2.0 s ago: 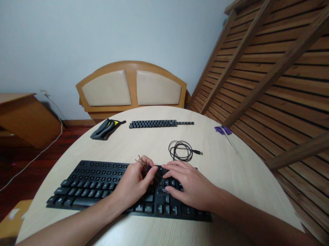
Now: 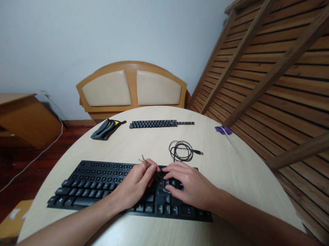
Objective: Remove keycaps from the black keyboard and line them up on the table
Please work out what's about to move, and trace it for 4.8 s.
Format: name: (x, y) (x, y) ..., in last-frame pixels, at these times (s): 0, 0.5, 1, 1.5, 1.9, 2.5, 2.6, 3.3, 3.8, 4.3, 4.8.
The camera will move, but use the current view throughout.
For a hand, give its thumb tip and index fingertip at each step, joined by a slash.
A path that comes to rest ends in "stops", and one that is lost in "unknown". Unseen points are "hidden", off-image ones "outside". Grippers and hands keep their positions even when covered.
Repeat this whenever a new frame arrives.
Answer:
wire keycap puller: (152, 170) (153, 170) (153, 169) (151, 164) (152, 163) (152, 163) (152, 163) (152, 163) (153, 165) (152, 164) (154, 169)
black keycap: (161, 183) (161, 183) (162, 182) (171, 168) (183, 134) (180, 125) stops
left hand: (156, 165)/(159, 172) (156, 163)/(160, 171) (154, 161)/(159, 171) (151, 155)/(156, 162) (154, 157)/(158, 162) (153, 157)/(158, 162) (153, 157)/(158, 162) (153, 158)/(158, 162) (154, 159)/(159, 163) (158, 164)/(160, 163) (156, 168)/(160, 171)
right hand: (168, 186)/(164, 181) (168, 187)/(165, 182) (167, 187)/(165, 183) (173, 170)/(171, 166) (184, 135)/(183, 133) (182, 127)/(181, 125) (182, 127)/(180, 125) (180, 126)/(179, 124) (182, 129)/(181, 123) (178, 188)/(174, 175) (173, 191)/(171, 182)

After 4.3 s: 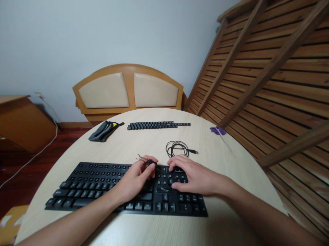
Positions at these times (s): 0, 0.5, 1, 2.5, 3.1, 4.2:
wire keycap puller: (151, 163) (152, 168) (154, 169) (153, 170) (151, 165) (152, 165)
black keycap: (164, 182) (164, 182) (164, 182) (163, 181) (169, 173) (181, 126)
left hand: (156, 163)/(158, 162) (155, 167)/(158, 170) (157, 170)/(161, 173) (154, 164)/(159, 169) (152, 158)/(155, 163) (153, 159)/(157, 163)
right hand: (176, 186)/(171, 174) (171, 189)/(169, 181) (170, 189)/(168, 181) (169, 186)/(170, 182) (172, 176)/(171, 172) (183, 128)/(182, 127)

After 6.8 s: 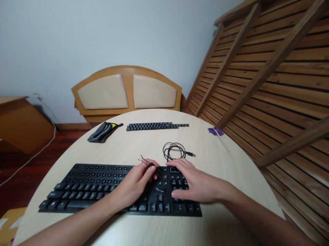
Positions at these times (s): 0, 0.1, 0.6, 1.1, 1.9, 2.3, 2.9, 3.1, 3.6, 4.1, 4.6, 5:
wire keycap puller: (152, 167) (152, 167) (153, 172) (154, 170) (152, 169) (153, 171) (153, 171) (152, 171) (153, 172) (154, 173) (152, 170) (149, 166)
black keyboard: (123, 189) (123, 189) (116, 191) stops
black keycap: hidden hidden (159, 184) (159, 184) (159, 184) (159, 184) (159, 184) (159, 184) (159, 184) (163, 182) (167, 176) (182, 148)
left hand: (155, 166)/(160, 167) (155, 168)/(159, 169) (156, 171)/(160, 175) (155, 167)/(161, 171) (152, 162)/(156, 167) (157, 170)/(161, 172) (160, 172)/(166, 176) (158, 169)/(164, 176) (159, 166)/(162, 178) (155, 166)/(161, 173) (154, 161)/(159, 169) (156, 164)/(160, 168)
right hand: (174, 197)/(167, 167) (175, 207)/(164, 168) (171, 194)/(165, 182) (168, 189)/(167, 184) (167, 187)/(165, 185) (167, 188)/(166, 185) (167, 187)/(164, 184) (167, 187)/(165, 184) (167, 187)/(165, 183) (167, 187)/(165, 184) (170, 180)/(166, 176) (184, 149)/(182, 147)

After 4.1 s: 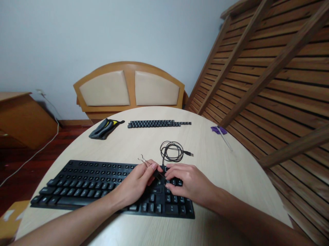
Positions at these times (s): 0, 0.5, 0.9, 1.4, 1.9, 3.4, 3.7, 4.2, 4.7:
wire keycap puller: (155, 172) (152, 168) (149, 164) (150, 163) (150, 163) (152, 166) (152, 168) stops
black keyboard: (117, 187) (117, 187) (117, 187) (117, 187) (117, 187) (114, 188) (109, 189) stops
black keycap: (163, 180) (167, 175) (184, 146) (186, 127) (183, 125) stops
left hand: (156, 164)/(162, 171) (155, 159)/(159, 167) (157, 162)/(160, 166) (157, 162)/(161, 166) (157, 162)/(161, 166) (158, 166)/(162, 169) (157, 167)/(160, 173) (161, 172)/(163, 177) (159, 169)/(164, 172)
right hand: (167, 186)/(166, 182) (171, 179)/(167, 175) (186, 147)/(184, 146) (187, 129)/(186, 128) (185, 127)/(183, 125) (177, 173)/(171, 169) (171, 174)/(166, 169) (169, 188)/(166, 181) (167, 187)/(164, 182)

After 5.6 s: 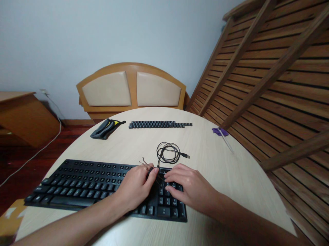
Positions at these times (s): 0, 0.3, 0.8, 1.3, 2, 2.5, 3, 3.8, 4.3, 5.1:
black keycap: (161, 185) (161, 185) (163, 184) (165, 183) (178, 157) (186, 144) (188, 128) stops
left hand: (158, 168)/(154, 181) (159, 168)/(152, 184) (157, 166)/(153, 180) (157, 166)/(153, 180) (156, 163)/(152, 177) (158, 164)/(158, 171) (158, 165)/(158, 171) (158, 165)/(158, 170) stops
right hand: (167, 187)/(163, 184) (167, 188)/(163, 184) (167, 187)/(164, 184) (167, 187)/(165, 184) (179, 161)/(177, 158) (188, 146)/(187, 144) (189, 131)/(188, 129) (187, 128)/(186, 125) (189, 130)/(188, 124) (183, 199)/(171, 173)

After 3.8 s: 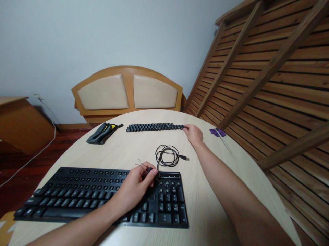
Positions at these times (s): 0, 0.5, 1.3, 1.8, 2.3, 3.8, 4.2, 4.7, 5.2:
wire keycap puller: (150, 171) (149, 170) (148, 172) (148, 177) (147, 175) (153, 176) (152, 176) (151, 173) (150, 171)
black keyboard: (106, 195) (106, 195) (104, 196) (98, 197) stops
black keycap: hidden hidden (164, 194) (164, 194) (164, 194) (162, 193) (163, 192) (168, 184) (187, 150)
left hand: (157, 169)/(157, 174) (157, 168)/(157, 173) (155, 170)/(155, 173) (154, 176)/(156, 178) (154, 174)/(154, 175) (156, 169)/(158, 176) stops
right hand: (185, 129)/(184, 127) (187, 131)/(186, 126) (184, 204)/(170, 177) (177, 205)/(163, 177) (173, 200)/(165, 182) (167, 194)/(165, 191) (167, 194)/(165, 191) (170, 189)/(168, 185) (188, 152)/(187, 150)

